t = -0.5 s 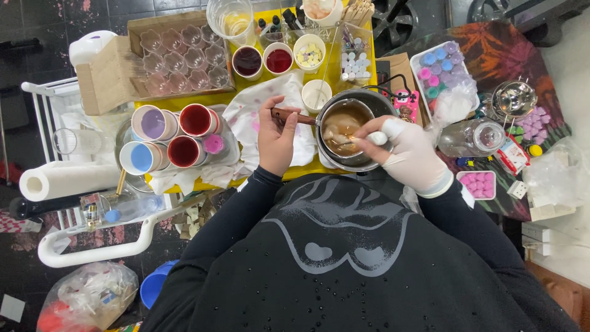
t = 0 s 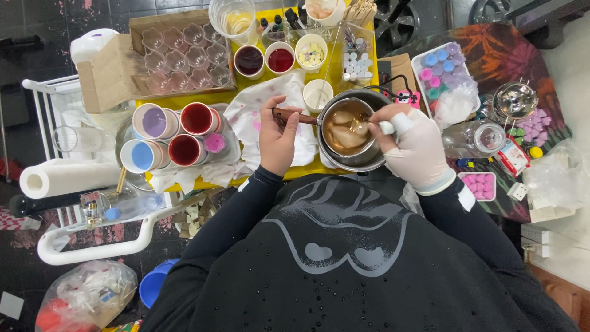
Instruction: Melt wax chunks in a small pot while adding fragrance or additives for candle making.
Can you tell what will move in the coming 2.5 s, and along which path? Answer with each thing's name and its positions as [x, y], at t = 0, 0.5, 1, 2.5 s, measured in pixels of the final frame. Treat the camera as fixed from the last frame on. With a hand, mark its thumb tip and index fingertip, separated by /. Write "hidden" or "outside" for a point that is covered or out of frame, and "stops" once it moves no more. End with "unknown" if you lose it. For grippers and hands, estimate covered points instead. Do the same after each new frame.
thin stirring stick: [363, 124] [337, 135] [366, 132] [360, 127]
right hand: [372, 127]/[376, 121] [351, 148]/[353, 138] [373, 133]/[377, 126] [370, 133]/[372, 126]

